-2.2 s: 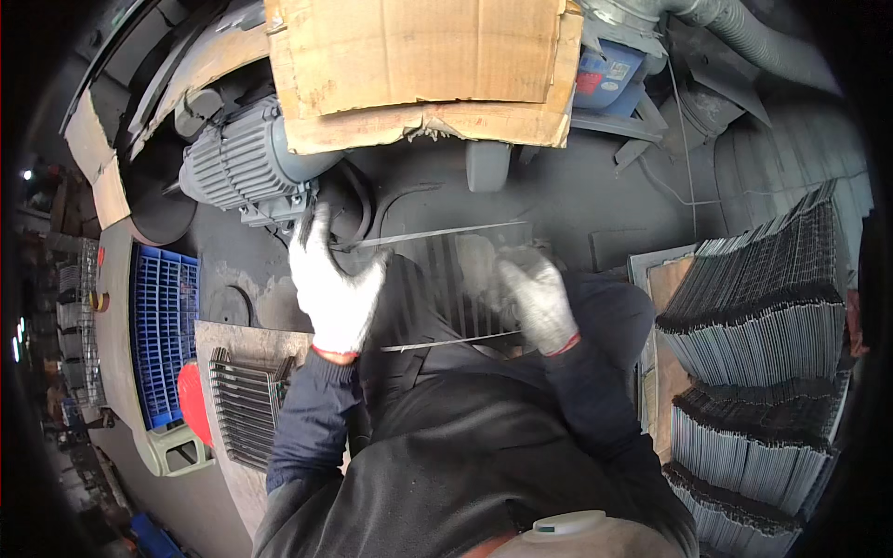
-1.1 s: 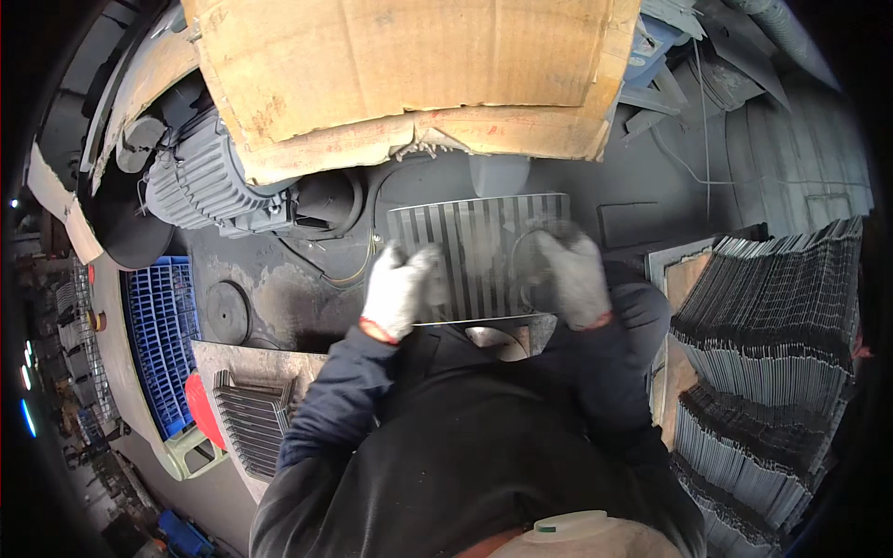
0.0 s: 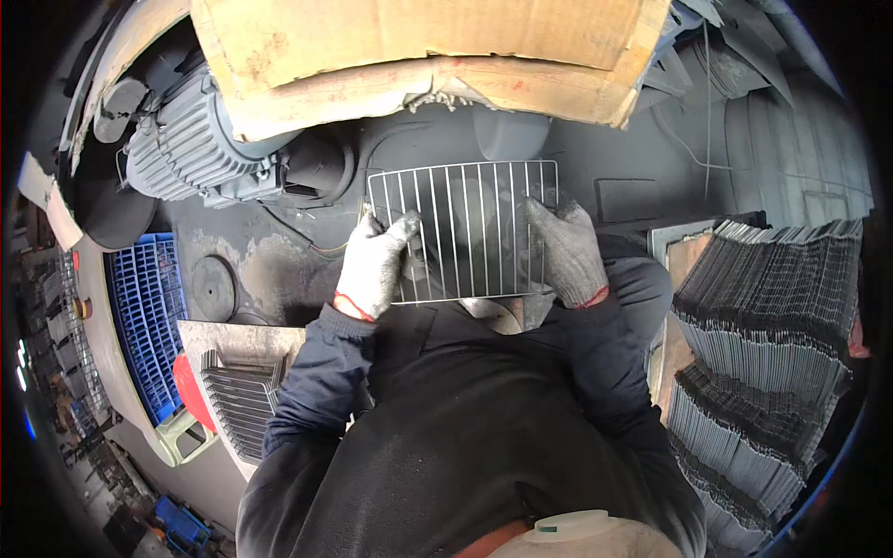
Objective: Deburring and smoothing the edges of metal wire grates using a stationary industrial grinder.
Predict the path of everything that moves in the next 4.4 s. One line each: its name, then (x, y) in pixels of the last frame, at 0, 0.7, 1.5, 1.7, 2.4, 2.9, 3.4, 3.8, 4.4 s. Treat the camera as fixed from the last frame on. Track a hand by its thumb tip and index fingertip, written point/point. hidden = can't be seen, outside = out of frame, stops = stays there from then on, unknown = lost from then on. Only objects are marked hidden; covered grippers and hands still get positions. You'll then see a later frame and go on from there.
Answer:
metal wire grate: (465, 230) (518, 225) (517, 229) (431, 240) (501, 323) (532, 242) (527, 251) (530, 227) (470, 229)
left hand: (423, 221)/(426, 222) (463, 205)/(467, 207) (462, 206)/(465, 204) (369, 228)/(373, 227) (457, 324)/(435, 312) (431, 282)/(407, 243) (474, 230)/(462, 232) (484, 204)/(477, 196) (430, 210)/(429, 207)
right hand: (544, 205)/(537, 210) (594, 218)/(580, 207) (585, 213)/(576, 195) (491, 214)/(486, 202) (535, 311)/(596, 258) (602, 290)/(608, 260) (591, 235)/(588, 220) (598, 207)/(594, 194) (547, 206)/(544, 201)

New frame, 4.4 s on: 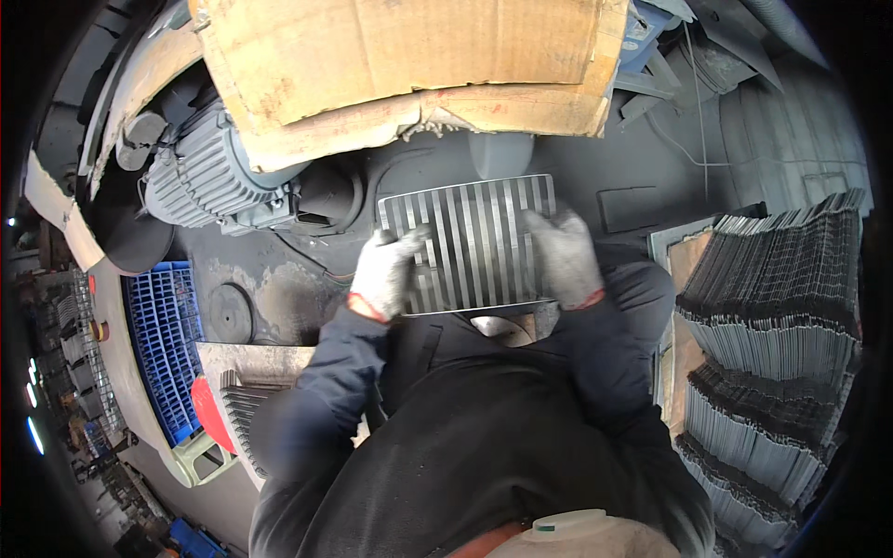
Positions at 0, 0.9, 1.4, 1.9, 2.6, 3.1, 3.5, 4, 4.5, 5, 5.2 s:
metal wire grate: (469, 246) (519, 238) (521, 237) (542, 238) (476, 302) (499, 279) (534, 232) (529, 235) (479, 281) hidden (865, 290)
left hand: (430, 230)/(430, 228) (470, 225)/(466, 222) (458, 216)/(464, 213) (485, 213)/(488, 214) (415, 304)/(399, 294) (444, 276)/(432, 271) (487, 220)/(476, 216) (476, 223)/(470, 216) (416, 267)/(416, 255) (456, 320)/(464, 300) (390, 363)/(471, 326)
right hand: (540, 218)/(538, 213) (577, 213)/(573, 211) (586, 229)/(576, 215) (604, 211)/(594, 200) (547, 275)/(550, 262) (565, 248)/(565, 237) (585, 204)/(583, 198) (577, 205)/(573, 200) (548, 243)/(543, 225) unknown

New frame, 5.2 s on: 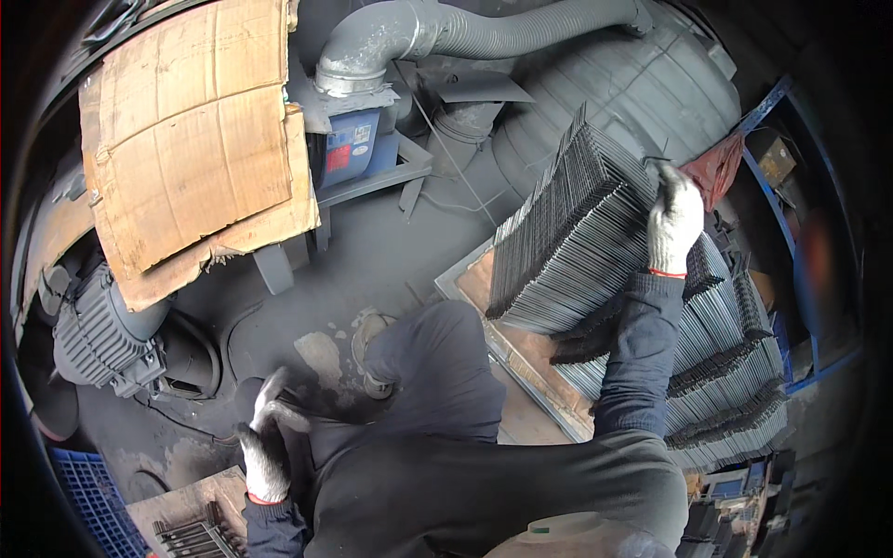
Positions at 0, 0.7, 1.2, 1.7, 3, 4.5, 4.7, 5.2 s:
metal wire grate: hidden hidden hidden hidden (318, 352) (332, 321) (285, 349) (278, 355)
left hand: (234, 418)/(292, 390) (215, 447)/(214, 428) (182, 542)/(172, 528) outside (266, 351)/(266, 346) (284, 324)/(280, 330) (245, 347)/(245, 351) (240, 352)/(242, 360)
right hand: (667, 185)/(664, 165) (627, 199)/(636, 182) (637, 185)/(640, 178) (557, 286)/(565, 243) (349, 314)/(347, 315) (358, 286)/(357, 279) (314, 309)/(313, 302) (305, 311)/(304, 307)

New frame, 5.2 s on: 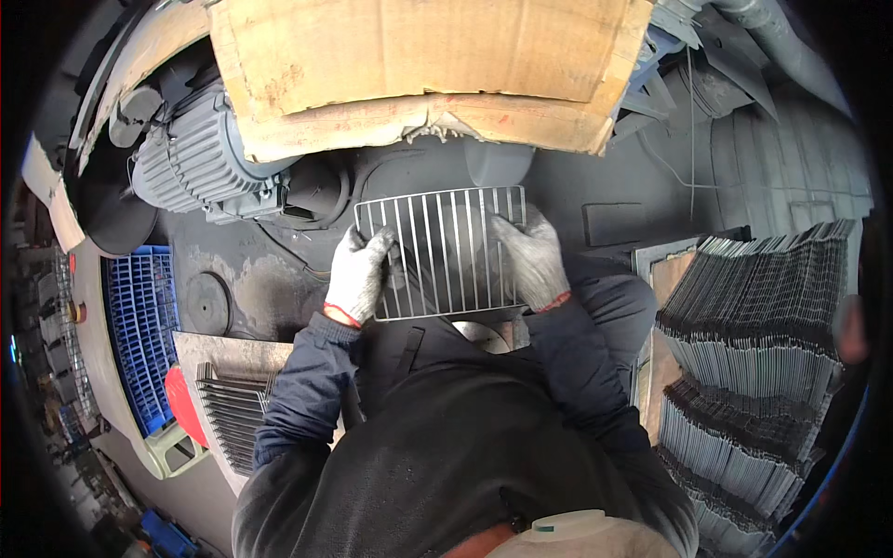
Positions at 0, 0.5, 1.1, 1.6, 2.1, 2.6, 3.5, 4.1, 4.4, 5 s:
metal wire grate: (444, 252) (449, 252) (427, 247) (436, 286) (448, 303) (454, 304) (494, 251) (507, 308) (551, 260) (523, 269)
left hand: (396, 229)/(393, 234) (398, 226)/(397, 230) (374, 225)/(377, 227) (372, 286)/(363, 265) (377, 299)/(359, 292) (389, 299)/(378, 280) (431, 228)/(428, 221) (487, 328)/(480, 300) (448, 286)/(379, 245) (444, 279)/(450, 280)
right hand: (502, 220)/(501, 211) (514, 238)/(509, 231) (489, 229)/(489, 227) (500, 288)/(499, 269) (520, 306)/(523, 289) (526, 298)/(524, 275) (559, 242)/(563, 252) (518, 316)/(524, 282) (601, 289)/(605, 270) (692, 307)/(683, 267)

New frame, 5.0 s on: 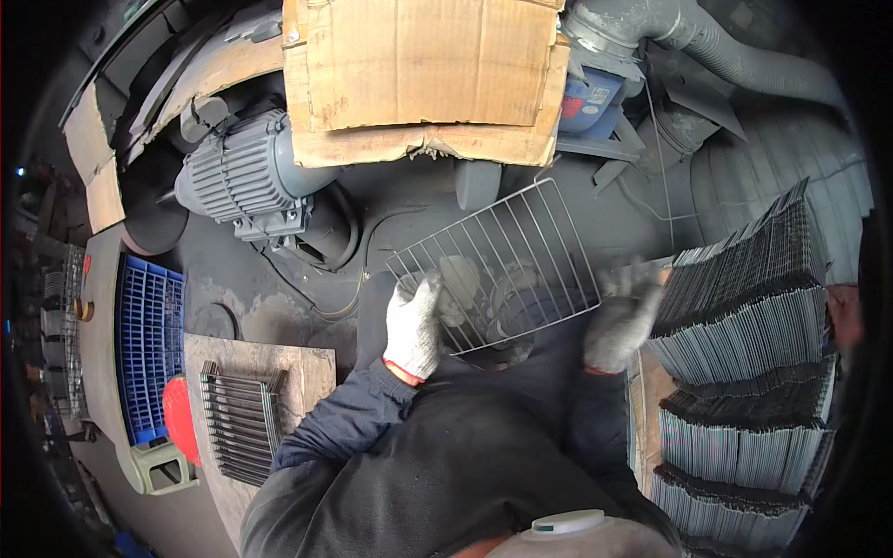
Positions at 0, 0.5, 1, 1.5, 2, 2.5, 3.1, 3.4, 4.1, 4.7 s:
metal wire grate: (500, 268) (483, 295) (511, 262) (510, 267) (500, 265) (482, 267) (505, 266) (436, 268) (459, 265) (462, 266)
left hand: (435, 277)/(440, 279) (436, 277)/(432, 279) (469, 239)/(467, 239) (470, 246)/(464, 247) (458, 242)/(454, 245) (445, 249)/(445, 250) (467, 240)/(462, 244) (400, 252)/(398, 255) (427, 245)/(421, 250) (430, 247)/(423, 251)
right hand: (658, 291)/(646, 262) (556, 268)/(548, 260) (561, 245)/(560, 250) (559, 244)/(555, 245) (547, 246)/(544, 240) (539, 248)/(537, 249) (560, 246)/(552, 250) (492, 249)/(487, 250) (524, 246)/(523, 239) (520, 252)/(519, 246)

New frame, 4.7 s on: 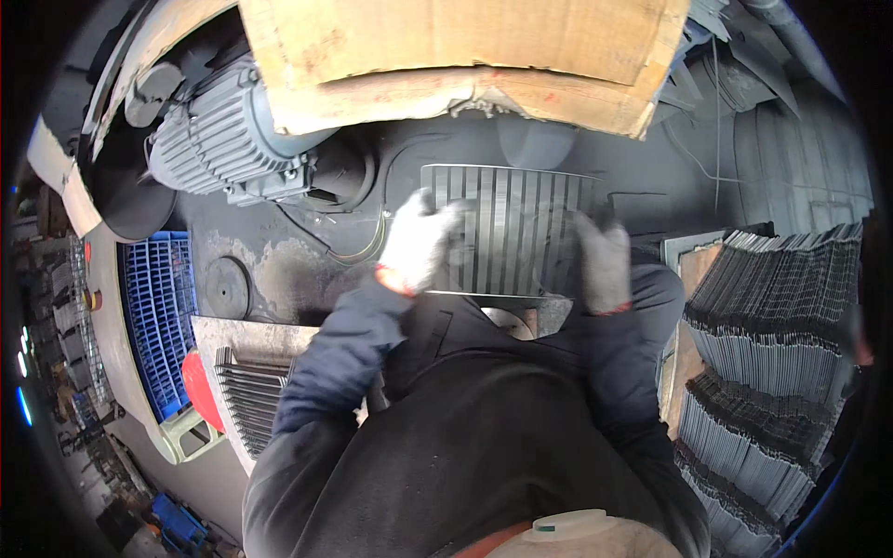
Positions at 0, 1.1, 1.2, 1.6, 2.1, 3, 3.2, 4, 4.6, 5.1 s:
metal wire grate: (505, 232) (444, 249) (421, 263) (459, 267) (544, 228) (533, 218) (486, 224) (516, 280) (505, 288) (510, 280)
left hand: (467, 209)/(457, 210) (384, 234)/(385, 231) (362, 255)/(362, 248) (395, 281)/(375, 272) (510, 215)/(493, 216) (489, 196)/(478, 189) (439, 211)/(429, 207) (446, 287)/(421, 273) (451, 303)/(413, 285) (454, 282)/(427, 268)
right hand: (576, 218)/(572, 207) (506, 209)/(502, 210) (486, 226)/(484, 215) (538, 261)/(541, 241) (607, 215)/(607, 201) (591, 196)/(590, 182) (553, 201)/(556, 195) (581, 279)/(592, 263) (569, 289)/(581, 273) (577, 283)/(588, 266)

